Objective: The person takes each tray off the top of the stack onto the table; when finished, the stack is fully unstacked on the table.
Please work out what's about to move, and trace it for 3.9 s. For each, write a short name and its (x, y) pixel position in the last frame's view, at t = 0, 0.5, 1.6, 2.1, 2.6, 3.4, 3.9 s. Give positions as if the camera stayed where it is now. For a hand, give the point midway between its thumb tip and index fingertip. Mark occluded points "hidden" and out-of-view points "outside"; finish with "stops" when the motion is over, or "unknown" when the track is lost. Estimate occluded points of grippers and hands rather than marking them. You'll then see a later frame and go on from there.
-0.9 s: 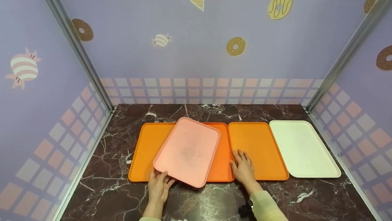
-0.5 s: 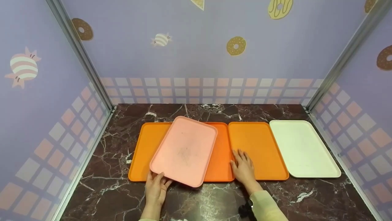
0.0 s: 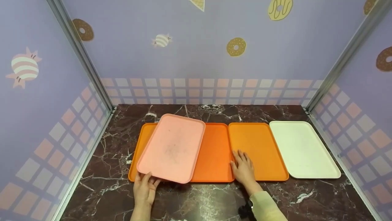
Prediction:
pink tray: (172, 148) (152, 145) (113, 146) (108, 149) stops
left hand: (147, 165) (129, 166) (85, 168) (78, 170) (81, 173) stops

